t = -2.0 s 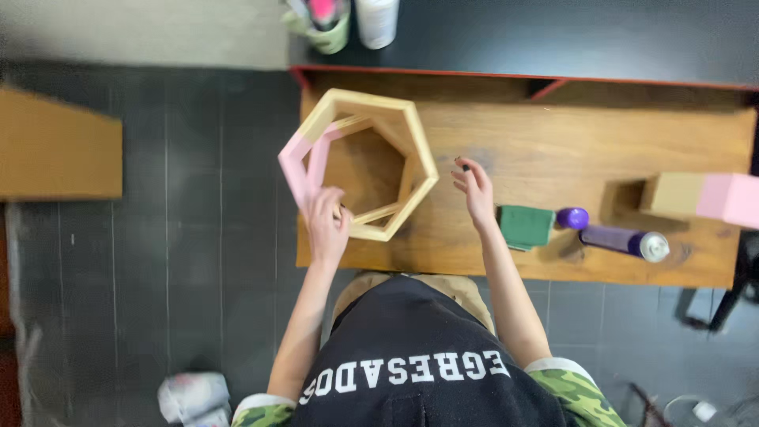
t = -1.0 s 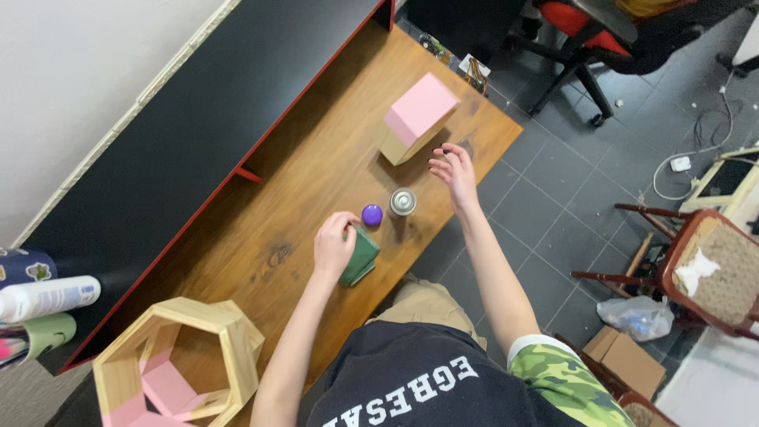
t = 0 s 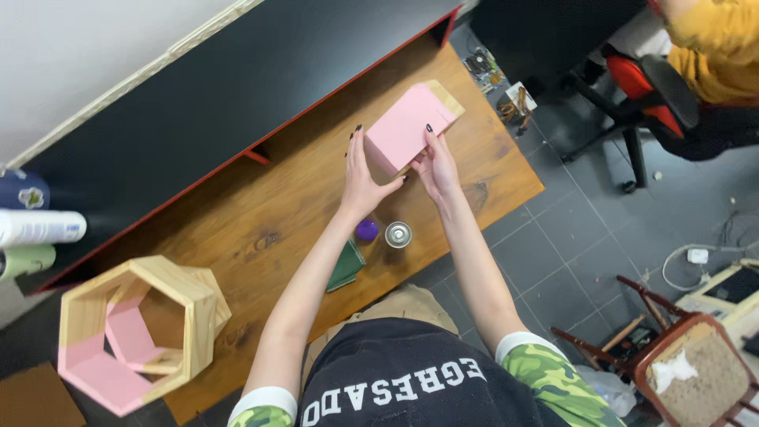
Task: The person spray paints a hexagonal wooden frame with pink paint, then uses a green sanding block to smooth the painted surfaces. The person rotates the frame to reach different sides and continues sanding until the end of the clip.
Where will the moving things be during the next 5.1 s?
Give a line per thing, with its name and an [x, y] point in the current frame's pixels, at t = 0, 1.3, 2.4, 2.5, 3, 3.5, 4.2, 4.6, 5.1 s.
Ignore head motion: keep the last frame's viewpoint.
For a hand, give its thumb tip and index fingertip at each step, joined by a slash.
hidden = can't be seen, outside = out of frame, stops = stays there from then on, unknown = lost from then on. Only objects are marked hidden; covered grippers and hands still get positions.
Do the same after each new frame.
small pink and wood hexagonal frame: [413, 128] [264, 259] [255, 281] [256, 281] [251, 281] [255, 264] [268, 238] [270, 231] [273, 230]
purple spray can: [397, 236] [397, 236] [377, 263] [376, 264] [380, 251] [418, 216] [406, 233] [385, 239] [372, 242]
left hand: [404, 181]/[362, 130] [256, 295]/[203, 276] [250, 312]/[199, 296] [251, 312]/[199, 296] [249, 309]/[198, 297] [255, 293]/[204, 280] [268, 269]/[218, 253] [272, 265]/[223, 248] [274, 269]/[226, 250]
right hand: [427, 129]/[428, 117] [346, 256]/[355, 232] [371, 244]/[396, 209] [363, 246]/[384, 208] [383, 223]/[396, 199] [439, 196]/[446, 189] [416, 203]/[399, 205] [393, 210]/[399, 194] [360, 224]/[371, 187]

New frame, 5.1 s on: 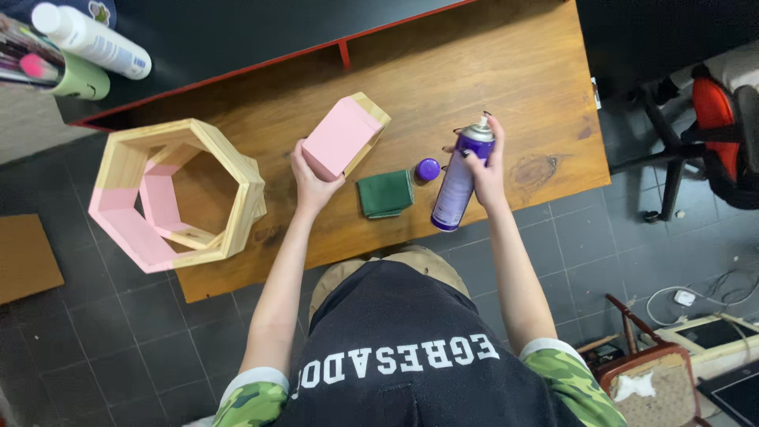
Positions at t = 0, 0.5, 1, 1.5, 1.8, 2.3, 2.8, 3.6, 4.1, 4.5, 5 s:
small pink and wood hexagonal frame: [346, 138] [343, 138] [340, 139] [339, 144] [338, 146] [332, 146] [338, 145] [345, 140] stops
purple spray can: [463, 176] [450, 169] [400, 184] [387, 170] [395, 163] [428, 160] [445, 170] [395, 164] [410, 148] [409, 158] [444, 175]
left hand: [341, 176]/[303, 139] [337, 179]/[300, 140] [334, 181]/[299, 140] [328, 185]/[301, 136] [324, 185]/[301, 134] [365, 170]/[346, 105] [358, 169]/[346, 107] [338, 176]/[309, 132] [333, 181]/[312, 130] [351, 171]/[331, 118] [365, 163]/[355, 103]
right hand: [463, 151]/[490, 115] [432, 151]/[441, 110] [373, 177]/[366, 141] [349, 180]/[325, 151] [359, 174]/[328, 146] [393, 160]/[378, 124] [425, 167]/[419, 131] [361, 174]/[336, 144] [375, 154]/[353, 117] [375, 163]/[358, 126] [422, 168]/[421, 129]

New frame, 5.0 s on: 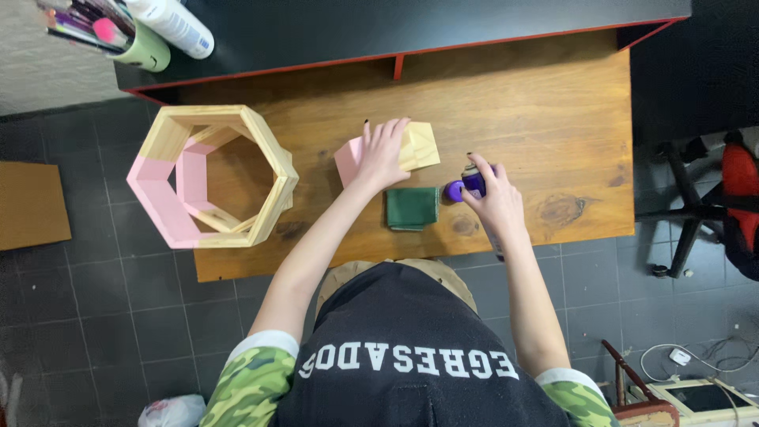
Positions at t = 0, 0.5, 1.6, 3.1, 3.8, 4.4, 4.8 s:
small pink and wood hexagonal frame: [388, 152] [402, 150] [390, 153] [398, 154] [397, 155] [393, 156] [404, 150]
purple spray can: [484, 204] [478, 190] [445, 182] [438, 192] [469, 184] [485, 220] [485, 215]
left hand: [404, 177]/[407, 119] [386, 186]/[371, 135] [387, 186]/[380, 127] [378, 191]/[368, 138] [379, 188]/[367, 135] [420, 173]/[416, 120] [397, 183]/[385, 131]
right hand: [464, 193]/[469, 156] [453, 180]/[456, 141] [408, 184]/[395, 145] [399, 192]/[385, 157] [434, 176]/[427, 139] [465, 205]/[473, 171] [465, 202]/[471, 165]

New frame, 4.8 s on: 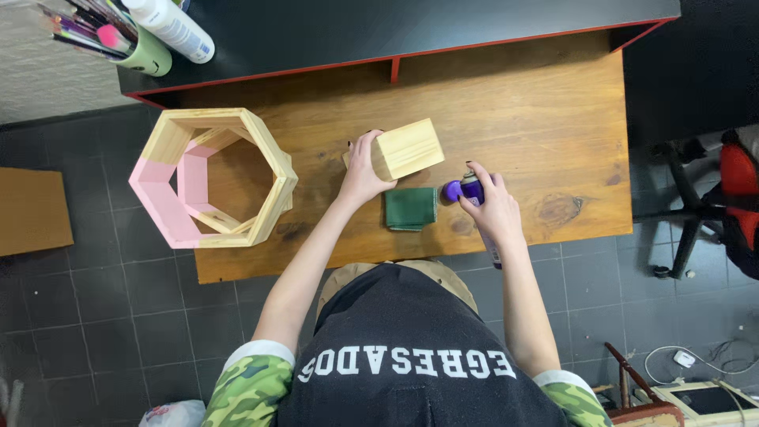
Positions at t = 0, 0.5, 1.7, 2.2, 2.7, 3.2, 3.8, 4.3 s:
purple spray can: [482, 213] [454, 203] [455, 199] [477, 219] [474, 202] [443, 174] [454, 183] [455, 208]
left hand: [394, 183]/[382, 131] [379, 193]/[359, 144] [400, 183]/[391, 130] [406, 184]/[409, 127] [387, 183]/[370, 136] [382, 189]/[357, 143] [366, 159]/[360, 144] [365, 138]/[365, 155]
right hand: [461, 200]/[467, 164] [429, 201]/[425, 165] [420, 193]/[413, 158] [456, 204]/[462, 170] [452, 190]/[459, 154] [408, 168]/[397, 129] [428, 166]/[437, 127] [434, 198]/[445, 165]

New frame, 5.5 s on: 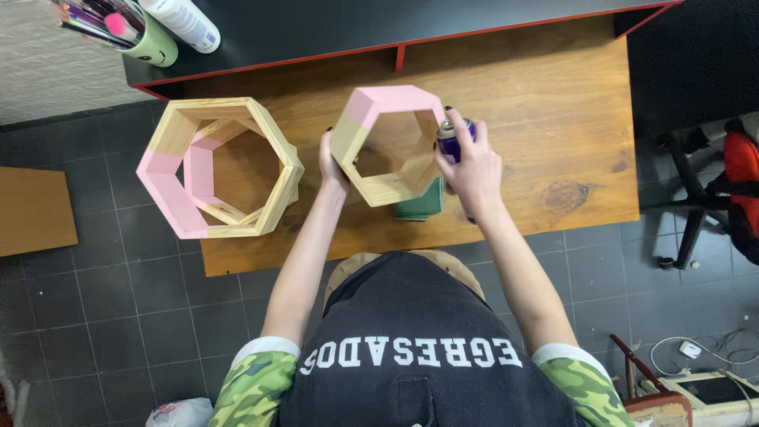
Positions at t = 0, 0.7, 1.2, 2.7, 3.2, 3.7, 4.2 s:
small pink and wood hexagonal frame: [389, 145] [378, 110] [384, 129] [370, 128] [377, 133] stops
purple spray can: [458, 160] [436, 198] [392, 183] [477, 215] [461, 205] [439, 191] [424, 179]
left hand: [337, 129]/[347, 135] [315, 126]/[327, 142] [336, 116]/[345, 121] [395, 179]/[389, 161] [403, 177]/[400, 162] [401, 184]/[397, 164] [350, 179]/[350, 177]
right hand: [439, 151]/[449, 111] [420, 203]/[415, 170] [379, 195]/[369, 161] [458, 201]/[474, 169] [441, 202]/[446, 171] [424, 198]/[420, 167] [411, 187]/[406, 156]

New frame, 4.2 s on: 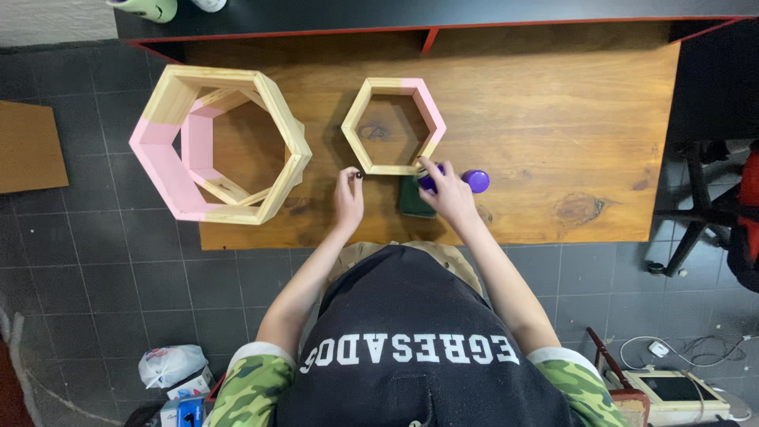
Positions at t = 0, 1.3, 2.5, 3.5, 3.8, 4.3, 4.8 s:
purple spray can: [436, 185] [410, 128] [481, 211] [543, 179] [535, 181] stops
folded green sanding cloth: [414, 199] [414, 199] [414, 199] [432, 197] [434, 198] [444, 200] [451, 205]
left hand: [359, 176]/[358, 172] [367, 174]/[337, 154] [365, 202]/[359, 190] [408, 205]/[400, 191] [410, 206]/[403, 197] [420, 208]/[414, 204] [440, 209]/[431, 193]
right hand: [422, 191]/[421, 158] [378, 126]/[364, 93] [465, 192]/[483, 158] [529, 174]/[573, 165] [520, 176]/[565, 166] [508, 206]/[558, 200] [469, 219]/[486, 201]

